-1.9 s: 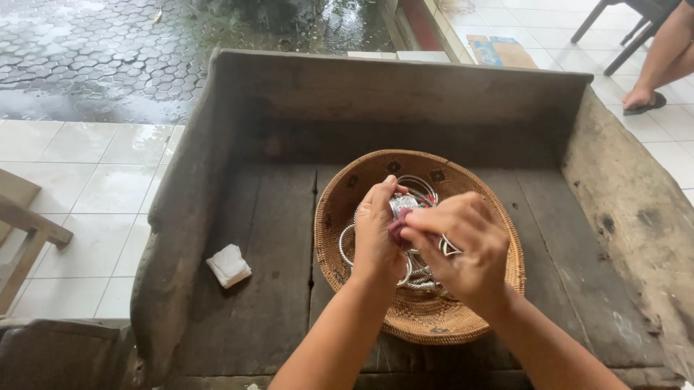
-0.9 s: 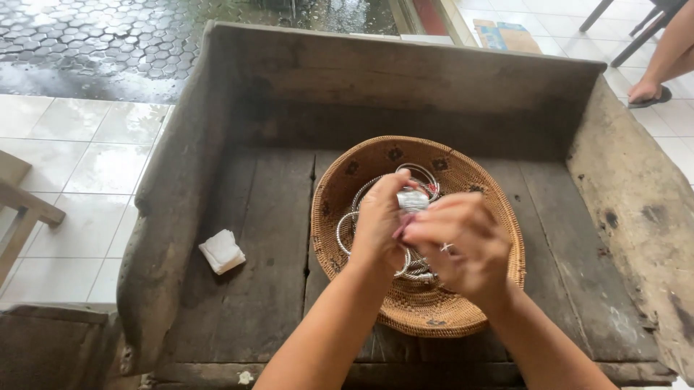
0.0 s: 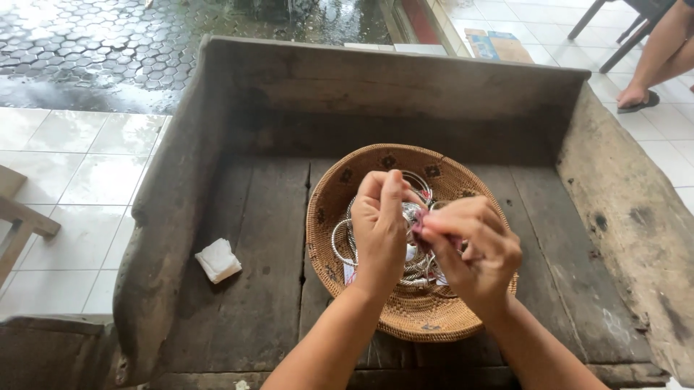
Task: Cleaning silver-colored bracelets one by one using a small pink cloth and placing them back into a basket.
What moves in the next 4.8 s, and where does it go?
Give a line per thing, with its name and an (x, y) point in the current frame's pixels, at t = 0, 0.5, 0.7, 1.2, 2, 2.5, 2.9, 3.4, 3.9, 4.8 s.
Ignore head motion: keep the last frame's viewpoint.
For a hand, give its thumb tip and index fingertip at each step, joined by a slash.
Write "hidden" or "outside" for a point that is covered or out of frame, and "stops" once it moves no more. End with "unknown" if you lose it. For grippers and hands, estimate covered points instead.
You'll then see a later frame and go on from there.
wide engraved silver cuff bracelet: (411, 217) (413, 223) (419, 219) (465, 213) (458, 208) (452, 201) (463, 204) (451, 193) (463, 205) (445, 184)
small pink cloth: (422, 225) (447, 232) (435, 230) (477, 195) (476, 186) (470, 190) (484, 178) (453, 211) (494, 185) (454, 201)
left hand: (399, 172)/(413, 190) (387, 201)/(399, 179) (395, 199)/(410, 172) (469, 236)/(464, 238) (456, 224)/(469, 193) (445, 219)/(458, 188) (453, 228)/(469, 203) (465, 220)/(472, 196) (466, 237)/(485, 213) (449, 218)/(465, 195)
right hand: (420, 230)/(422, 225) (436, 234)/(437, 221) (439, 234)/(447, 228) (463, 193)/(467, 178) (468, 182)/(467, 181) (460, 189)/(460, 190) (484, 171)/(477, 173) (458, 209)/(459, 212) (488, 176)/(483, 176) (440, 215)/(445, 215)

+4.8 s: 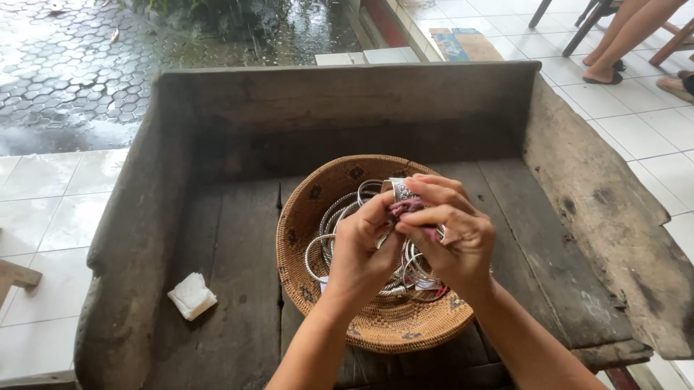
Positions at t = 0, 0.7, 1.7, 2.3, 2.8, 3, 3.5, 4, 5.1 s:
wide engraved silver cuff bracelet: (400, 193) (398, 189) (388, 193) (401, 194) (383, 184) (373, 193) (365, 184) (361, 183) (388, 194)
small pink cloth: (410, 209) (404, 205) (425, 191) (432, 186) (404, 204) (416, 188) (397, 191) (393, 201) (414, 185)
left hand: (409, 225)/(420, 202) (406, 221)/(413, 204) (412, 221)/(428, 207) (417, 228)/(435, 214) (391, 210)/(387, 173) (379, 204)/(364, 175) (385, 205)/(388, 200) (377, 203)/(378, 206) (393, 225)/(374, 176)
right hand: (398, 224)/(403, 224) (405, 216)/(411, 209) (426, 193)/(426, 190) (441, 186)/(438, 184) (415, 205)/(408, 202) (430, 195)/(428, 180) (429, 193)/(426, 186) (392, 223)/(392, 189) (403, 207)/(403, 202)

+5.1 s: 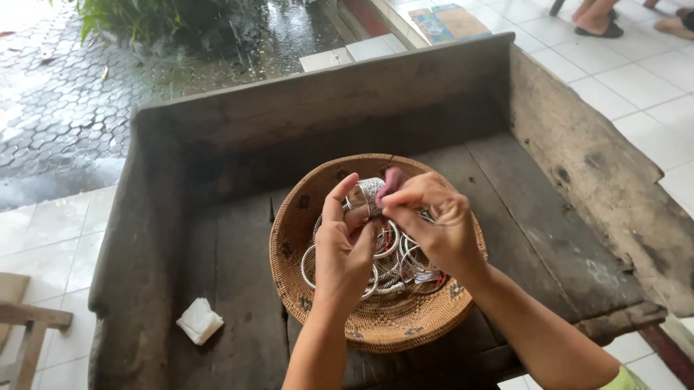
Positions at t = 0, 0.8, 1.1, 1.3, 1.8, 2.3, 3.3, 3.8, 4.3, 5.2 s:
wide engraved silver cuff bracelet: (370, 196) (409, 210) (403, 206) (391, 200) (391, 210) (387, 210) (388, 217) (379, 222) (385, 225) (363, 222)
small pink cloth: (389, 185) (413, 176) (415, 174) (420, 182) (393, 184) (391, 184) (391, 197) (389, 205) (390, 200) (372, 238)
left hand: (379, 226)/(353, 180) (392, 235)/(385, 189) (397, 230)/(402, 215) (391, 225)/(392, 215) (404, 235)/(393, 193) (398, 230)/(394, 192) (403, 236)/(395, 199) (396, 238)/(396, 209) (384, 239)/(387, 209) (334, 209)/(363, 203)
right hand: (382, 209)/(380, 203) (414, 185)/(417, 173) (416, 177)/(421, 171) (431, 175)/(423, 174) (399, 195)/(396, 188) (390, 203)/(397, 194) (392, 214)/(398, 208) (385, 233)/(389, 220) (400, 216)/(403, 209) (371, 246)/(381, 241)

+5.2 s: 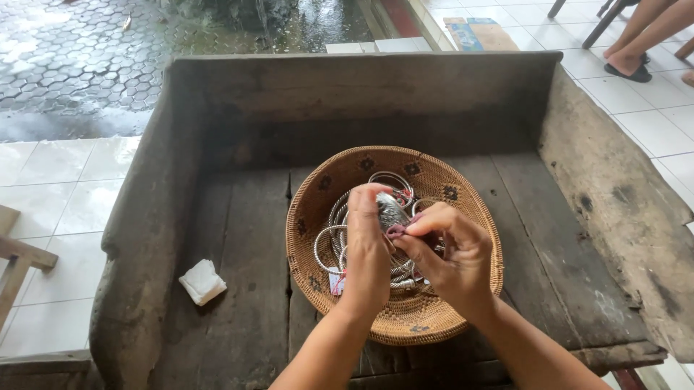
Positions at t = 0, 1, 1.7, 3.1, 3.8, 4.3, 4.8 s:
wide engraved silver cuff bracelet: (390, 212) (393, 212) (375, 219) (383, 219) (383, 222) (396, 224) (381, 217)
small pink cloth: (399, 230) (409, 226) (389, 241) (392, 241) (391, 246) (412, 241) (405, 236)
left hand: (364, 195)/(392, 194) (384, 208)/(397, 200) (354, 185)/(390, 196) (354, 201)/(385, 203) (354, 203)/(391, 203) (385, 225)/(401, 209) (364, 211)/(380, 201)
right hand: (396, 238)/(408, 234) (413, 236)/(426, 230) (383, 246)/(395, 242) (390, 252)/(405, 244) (389, 254)/(407, 249) (412, 252)/(429, 246) (397, 248)/(395, 237)

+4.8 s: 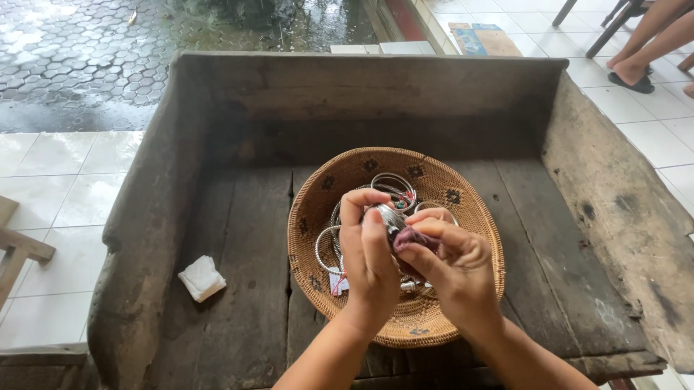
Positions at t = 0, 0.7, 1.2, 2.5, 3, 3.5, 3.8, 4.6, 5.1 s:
wide engraved silver cuff bracelet: (388, 220) (389, 222) (390, 218) (426, 202) (424, 205) (422, 202) (421, 196) (425, 198) (435, 199)
small pink cloth: (411, 239) (414, 239) (407, 234) (443, 197) (444, 197) (444, 195) (444, 209) (446, 202) (458, 194)
left hand: (372, 214)/(387, 204) (361, 207)/(388, 199) (368, 205)/(389, 205) (436, 230)/(439, 211) (433, 232)/(446, 221) (434, 229)/(441, 221) (437, 229)/(434, 235) (439, 231)/(439, 231) (438, 234)/(446, 211)
right hand: (403, 252)/(401, 240) (398, 250)/(408, 254) (395, 246)/(399, 249) (451, 198)/(442, 187) (444, 200)/(443, 192) (450, 197)/(450, 192) (437, 214)/(440, 208) (449, 199)/(447, 195) (467, 197)/(463, 189)

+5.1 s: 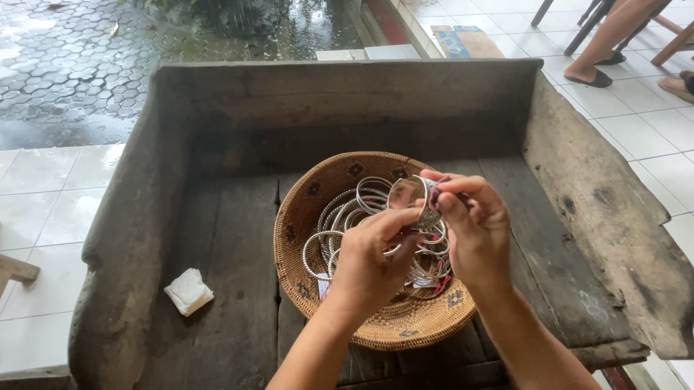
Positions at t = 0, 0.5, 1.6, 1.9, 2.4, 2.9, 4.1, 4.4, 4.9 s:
wide engraved silver cuff bracelet: (415, 200) (408, 188) (409, 196) (412, 206) (414, 208) (421, 207) (414, 205) (422, 209) (426, 215)
small pink cloth: (437, 194) (408, 209) (421, 203) (434, 197) (436, 192) (440, 188) (442, 195) (444, 191) (443, 199)
left hand: (419, 234)/(426, 211) (411, 226)/(408, 198) (408, 230)/(405, 197) (421, 237)/(428, 218) (416, 240)/(427, 238) (425, 239)/(424, 220) (416, 236)/(435, 226) (410, 231)/(434, 234) (420, 241)/(431, 235)
right hand: (446, 196)/(442, 189) (412, 213)/(413, 209) (420, 209)/(423, 205) (440, 196)/(438, 198) (448, 187)/(445, 190) (455, 187)/(443, 191) (452, 191)/(449, 194) (452, 188)/(450, 192) (449, 197)/(449, 195)

